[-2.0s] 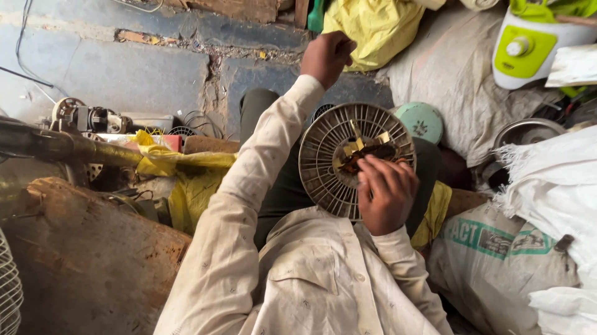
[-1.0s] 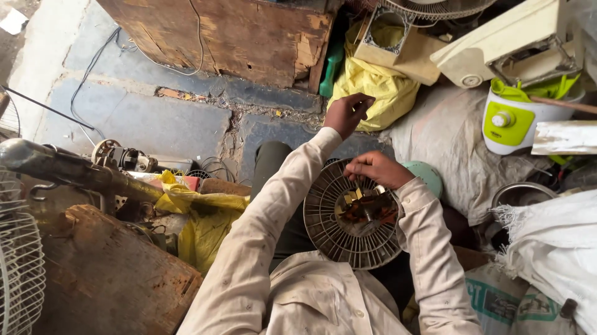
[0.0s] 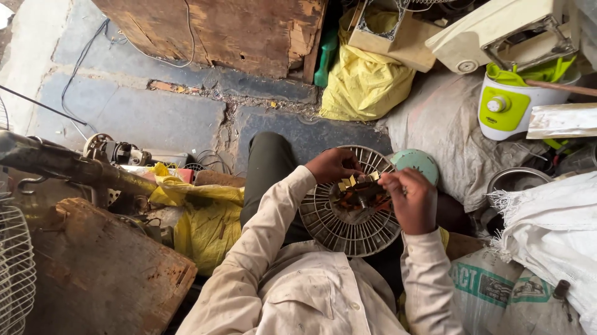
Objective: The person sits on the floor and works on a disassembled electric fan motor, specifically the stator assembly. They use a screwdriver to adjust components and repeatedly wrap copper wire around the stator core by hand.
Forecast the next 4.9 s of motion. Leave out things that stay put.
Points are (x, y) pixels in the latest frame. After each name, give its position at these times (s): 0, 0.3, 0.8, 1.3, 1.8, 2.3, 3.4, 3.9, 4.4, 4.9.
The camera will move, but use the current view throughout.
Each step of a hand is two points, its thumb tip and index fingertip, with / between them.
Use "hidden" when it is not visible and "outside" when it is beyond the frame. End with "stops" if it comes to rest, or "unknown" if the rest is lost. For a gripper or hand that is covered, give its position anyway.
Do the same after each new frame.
round fan grille with copper-wound stator: (354, 200) (353, 198) (353, 188) (352, 193) (352, 191) stops
left hand: (359, 176)/(358, 171) (356, 173)/(362, 168) (342, 155)/(340, 155) (304, 222)/(303, 219) (322, 244)/(321, 229) (331, 233)/(326, 232) (322, 241)/(325, 238) (327, 238)/(334, 233) (336, 233)/(341, 231) (333, 232)/(338, 231)
right hand: (384, 176)/(384, 178) (380, 199)/(376, 198) (369, 188)/(364, 192) (358, 193)/(354, 193) (360, 193)/(354, 196) (363, 190)/(355, 192) (354, 207)/(349, 204) stops

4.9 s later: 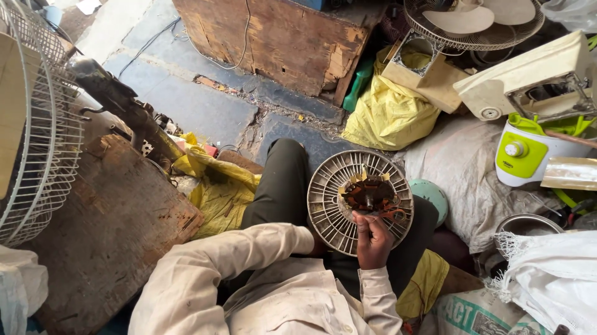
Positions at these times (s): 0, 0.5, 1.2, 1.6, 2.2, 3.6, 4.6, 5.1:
round fan grille with copper-wound stator: (361, 202) (352, 202) (344, 207) (332, 219) (345, 218) (356, 213) (354, 215) (355, 219)
left hand: (331, 248)/(336, 249) (302, 250)/(313, 247) (359, 152)/(349, 152) (339, 164)/(327, 170) (347, 156)/(336, 164) (350, 135)/(356, 138) (377, 99)/(368, 103) (411, 71)/(406, 77)
right hand: (359, 216)/(355, 213) (350, 217)/(347, 213) (342, 221)/(339, 218) (331, 237)/(328, 235) (349, 242)/(344, 240) (372, 237)/(367, 228) (354, 229)/(356, 217) (356, 177)/(354, 179)

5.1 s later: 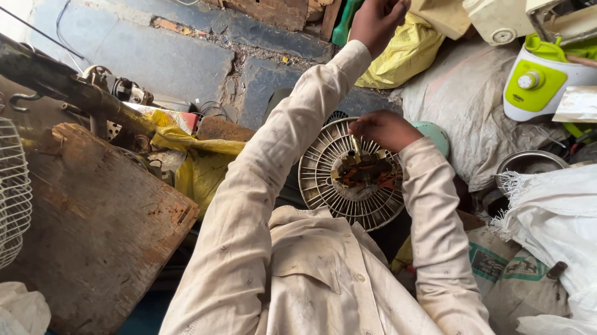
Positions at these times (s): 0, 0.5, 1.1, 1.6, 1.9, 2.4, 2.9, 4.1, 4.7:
left hand: outside/(408, 2) (409, 1)/(406, 10) (415, 30)/(420, 28) (383, 72)/(391, 78) (335, 45)/(346, 47) (303, 50)/(311, 54) (330, 31)/(334, 37) (296, 56)/(303, 60) (299, 41)/(308, 43)
right hand: (354, 128)/(352, 130) (399, 139)/(397, 145) (385, 173)/(388, 167) (381, 177)/(380, 165) (366, 179)/(369, 172) (357, 190)/(359, 178) (361, 188)/(359, 176) (359, 181)/(362, 179) (358, 185)/(362, 183)

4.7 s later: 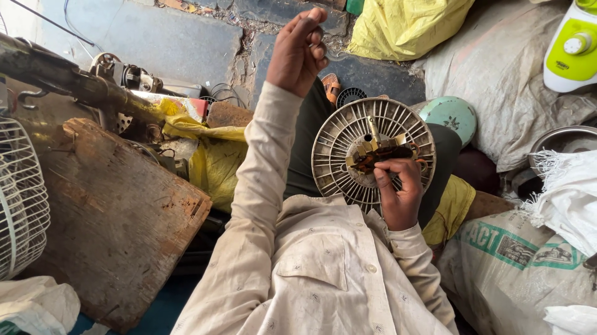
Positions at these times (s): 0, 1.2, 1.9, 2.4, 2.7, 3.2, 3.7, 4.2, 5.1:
round fan grille with copper-wound stator: (373, 156) (382, 154) (375, 153) (375, 153) (375, 153) (374, 158) (375, 158) (375, 157) (385, 162)
left hand: (310, 14)/(320, 16) (428, 6)/(425, 13) (444, 9)/(438, 25) (390, 86)/(386, 94) (400, 106)/(405, 109) (380, 131)/(384, 132) (375, 141)/(376, 142) (380, 143)/(377, 146) (408, 134)/(404, 131)
right hand: (376, 169)/(380, 167) (385, 162)/(386, 154) (395, 92)/(388, 103) (414, 79)/(403, 91) (420, 69)/(410, 79) (434, 109)/(420, 123) (427, 147)/(412, 155) (396, 181)/(397, 185) (374, 181)/(372, 176)

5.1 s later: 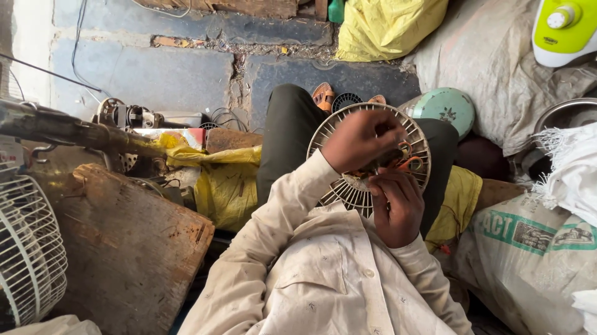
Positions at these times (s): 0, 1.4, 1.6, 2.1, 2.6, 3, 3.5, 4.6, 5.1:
round fan grille with copper-wound stator: (371, 167) (367, 163) (367, 162) (369, 162) (371, 162) (372, 161) (373, 160) (383, 160) (383, 160)
left hand: (401, 134)/(397, 131) (363, 82)/(357, 82) (364, 84)/(358, 84) (362, 87)/(356, 88) (366, 93)/(360, 93) (367, 94)/(362, 94) (368, 94)/(362, 95) (403, 34)/(398, 33) (388, 119)/(379, 113)
right hand: (374, 183)/(372, 180) (396, 157)/(393, 146) (395, 140)/(397, 136) (384, 152)/(394, 150) (386, 150)/(394, 146) (367, 168)/(368, 157) (367, 171)/(365, 155) (382, 96)/(382, 108) (406, 85)/(400, 100)

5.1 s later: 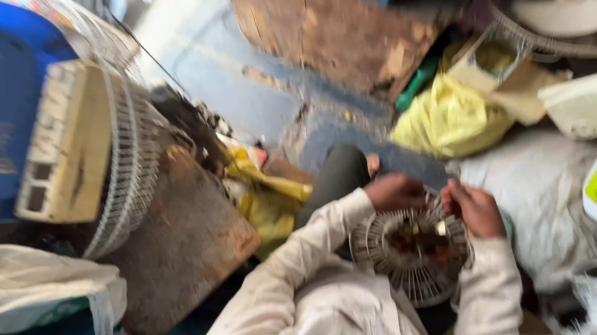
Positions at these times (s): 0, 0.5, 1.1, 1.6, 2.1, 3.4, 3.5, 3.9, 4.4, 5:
left hand: (427, 207)/(419, 199) (422, 212)/(424, 213) (415, 214)/(418, 212) (413, 218)/(418, 220) (455, 261)/(439, 252) (496, 172)/(484, 168) (500, 173)/(488, 169) (420, 225)/(417, 221) (416, 225)/(415, 228) (427, 210)/(420, 215)
right hand: (452, 184)/(441, 194) (457, 205)/(444, 203) (447, 239)/(448, 230) (414, 269)/(412, 262) (419, 270)/(419, 264) (435, 206)/(440, 212) (432, 204)/(431, 205) (456, 216)/(447, 222) (446, 239)/(447, 239) (402, 256)/(408, 252)

